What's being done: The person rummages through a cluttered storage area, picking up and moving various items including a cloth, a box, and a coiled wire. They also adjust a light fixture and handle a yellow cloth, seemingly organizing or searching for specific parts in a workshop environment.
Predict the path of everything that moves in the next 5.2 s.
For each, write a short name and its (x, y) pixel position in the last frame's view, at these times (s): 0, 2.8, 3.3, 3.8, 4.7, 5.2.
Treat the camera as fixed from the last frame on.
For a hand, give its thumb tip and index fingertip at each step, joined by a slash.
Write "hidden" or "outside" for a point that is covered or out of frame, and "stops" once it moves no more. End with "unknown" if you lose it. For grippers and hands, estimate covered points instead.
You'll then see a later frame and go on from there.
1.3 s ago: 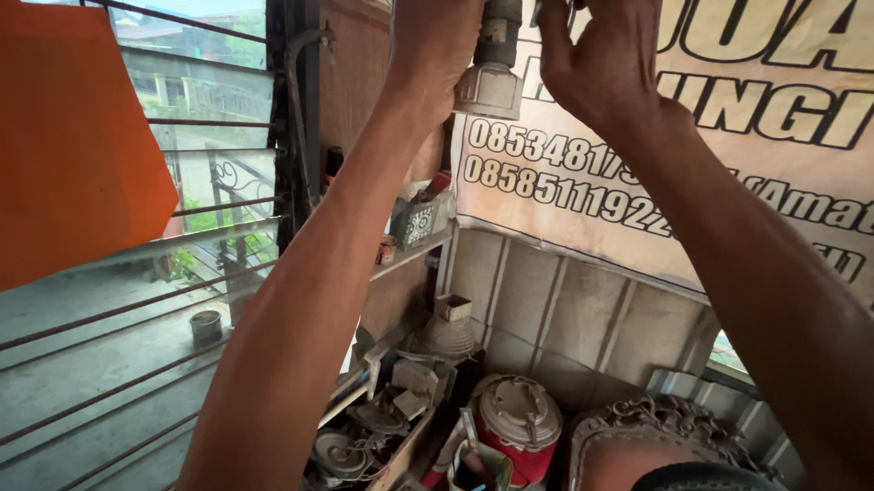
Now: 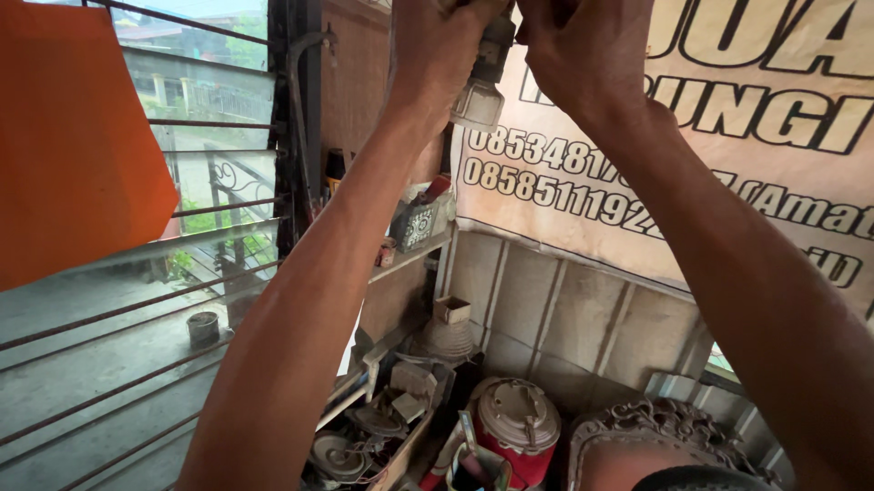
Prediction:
light bulb socket on a cord: (483, 82) (471, 108) (469, 119) (475, 116) (468, 128) (469, 139)
left hand: outside/(505, 10) (480, 26)/(482, 45) (472, 41)/(472, 52) (487, 41)/(482, 61) (475, 44)/(474, 66) (482, 57)/(482, 80)

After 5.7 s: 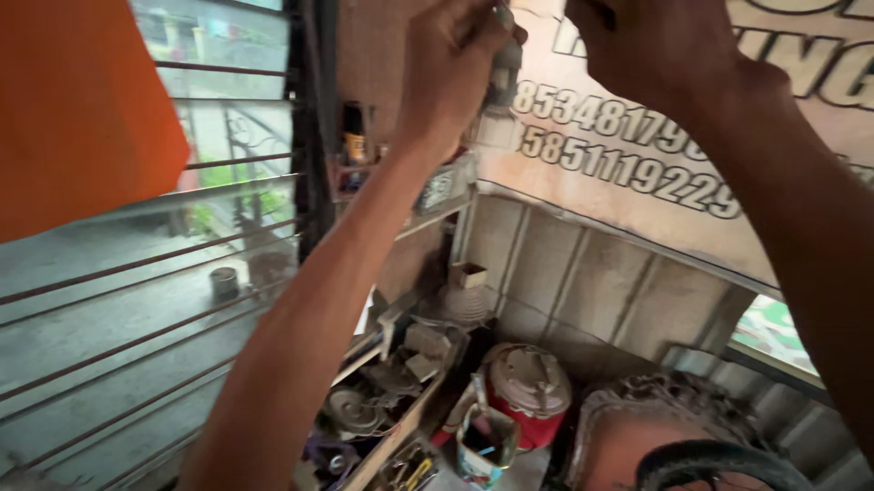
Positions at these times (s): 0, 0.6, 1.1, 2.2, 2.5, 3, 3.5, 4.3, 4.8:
light bulb socket on a cord: (501, 98) (423, 167) (356, 199) (368, 129) (389, 94) (367, 84) (346, 74) (347, 86) (357, 95)
left hand: (505, 25)/(512, 24) (411, 130)/(419, 126) (346, 186)/(348, 171) (301, 268)/(284, 248) (298, 284)/(282, 269) (287, 296)/(270, 282) (277, 304)/(261, 291) (291, 315)/(278, 306) (376, 328)/(372, 318)
right hand: (582, 26)/(601, 33) (482, 114)/(486, 112) (369, 143)/(367, 123) (369, 17)/(371, 35) outside/(372, 7) unknown

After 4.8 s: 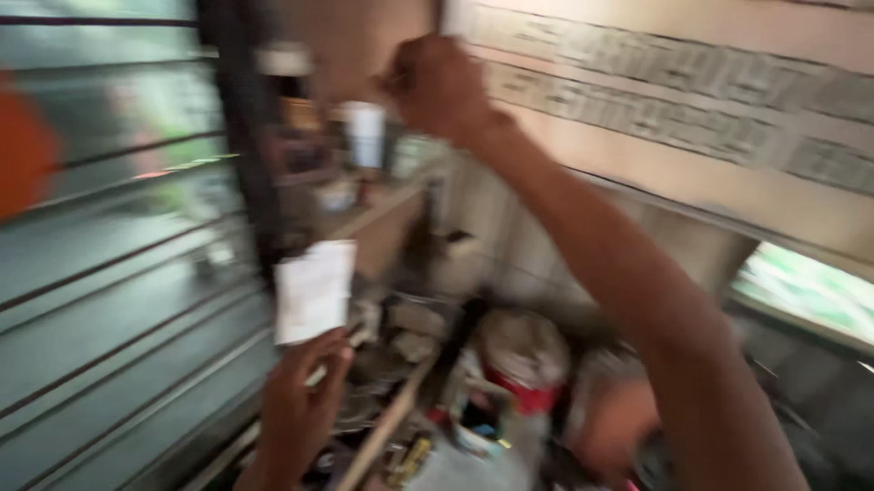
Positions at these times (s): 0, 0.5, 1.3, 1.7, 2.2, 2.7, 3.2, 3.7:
left hand: (345, 352)/(340, 338) (642, 400)/(629, 382) outside outside outside outside outside outside
right hand: (385, 79)/(405, 81) (676, 342)/(696, 329) outside outside outside outside outside outside

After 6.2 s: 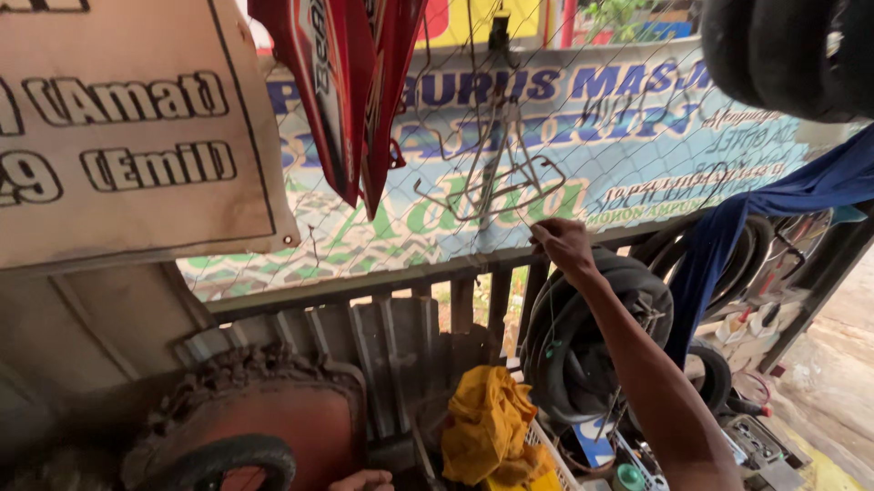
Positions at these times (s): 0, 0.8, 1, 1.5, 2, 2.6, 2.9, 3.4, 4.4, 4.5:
yellow cloth: (489, 426) (489, 426) (489, 426) (489, 426) (490, 423) (478, 385) (487, 373) (508, 375) (525, 371) (531, 370)
left hand: (388, 481)/(388, 475) outside outside outside outside (434, 436)/(417, 416) (457, 367)/(467, 364) (478, 348)/(489, 343) (423, 423)/(403, 414) (421, 424)/(401, 416)
right hand: (535, 224)/(532, 225) (490, 264)/(492, 257) (487, 275)/(488, 271) (491, 310)/(485, 306) (488, 457)/(493, 410) (490, 386)/(487, 366) (486, 379)/(474, 354) (518, 372)/(525, 343) (529, 357)/(545, 338) (534, 354)/(552, 337)

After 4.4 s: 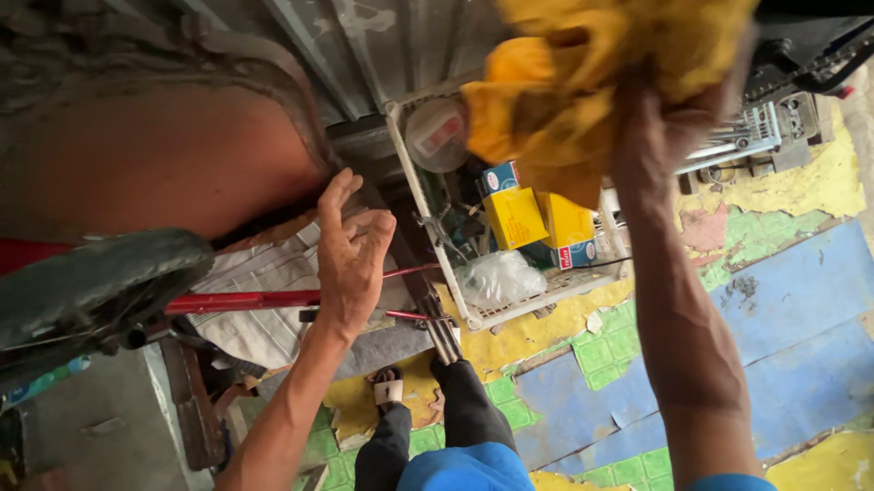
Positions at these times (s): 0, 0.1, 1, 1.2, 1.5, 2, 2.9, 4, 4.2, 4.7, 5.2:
yellow cloth: (601, 79) (616, 80) (564, 92) (427, 165) (444, 169) stops
yellow box with blue end: (569, 229) (569, 229) (569, 229) (569, 229) (567, 211) (624, 155) (454, 234) (444, 242) (444, 241) (447, 249) (439, 260)
yellow box with blue end: (511, 207) (511, 207) (511, 207) (511, 207) (511, 207) (511, 207) (517, 198) (570, 211) (570, 209) (577, 217) (577, 217)
clear plastic bag: (501, 278) (501, 278) (501, 278) (501, 278) (501, 278) (501, 278) (501, 278) (525, 240) (523, 237) (502, 270) (531, 254)
left hand: (386, 220)/(349, 172) (383, 222)/(347, 174) (410, 245)/(373, 200) (429, 252)/(394, 207) (448, 265)/(417, 222) (535, 248)/(502, 204) (463, 230)/(439, 209) (450, 237)/(427, 217) (450, 237)/(426, 217) (451, 245)/(429, 225) (443, 256)/(420, 236)
right hand: (634, 63)/(698, 14) (651, 59)/(722, 15) (574, 107)/(610, 77) (502, 170)/(528, 123) (552, 241)/(597, 180) (608, 202)/(670, 136) (509, 221)/(545, 191) (561, 245)/(595, 211) (548, 240)/(566, 206) (510, 277)/(501, 267) (492, 215)/(516, 184)

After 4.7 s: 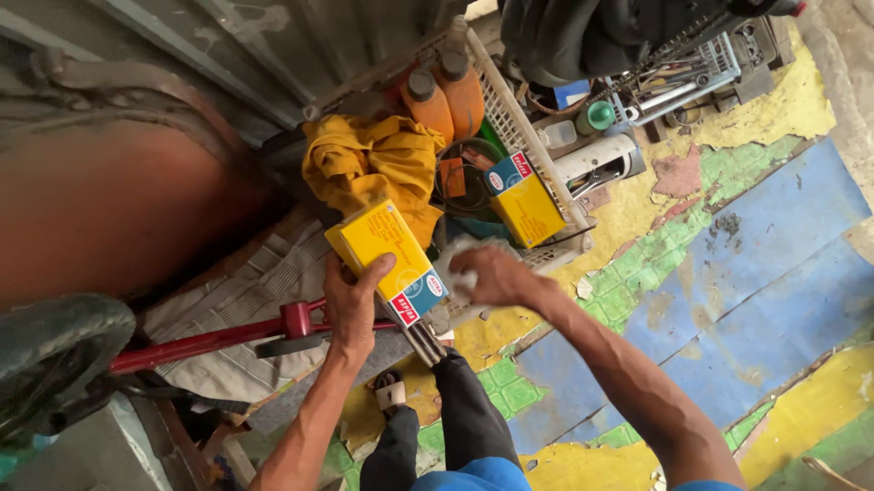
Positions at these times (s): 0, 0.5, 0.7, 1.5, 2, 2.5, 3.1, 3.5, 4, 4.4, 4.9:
yellow box with blue end: (386, 262) (378, 276) (377, 280) (383, 282) (422, 269) (470, 246) (463, 253) stops
clear plastic bag: (457, 269) (484, 248) stops
small coil of wire: hidden hidden hidden (470, 188) (524, 212) (581, 250) (541, 253) (524, 267) (472, 296) (477, 299) (469, 377)
left hand: (385, 259)/(363, 239) (378, 273)/(356, 252) (378, 277)/(355, 255) (381, 279)/(360, 258) (427, 264)/(405, 243) (467, 239)/(457, 234) (457, 250)/(439, 260) (455, 260)/(440, 274) (468, 289)/(471, 287) (461, 301)/(466, 297) (456, 403)/(457, 373)
right hand: (467, 275)/(456, 266) (440, 210)/(460, 172) (437, 211)/(460, 177) (474, 212)/(470, 204) (519, 243)/(519, 232) (576, 277)/(578, 267) (537, 280)/(539, 269) (526, 293)/(527, 281) (488, 319)/(486, 303) (490, 325)/(498, 295) (485, 409)/(496, 377)

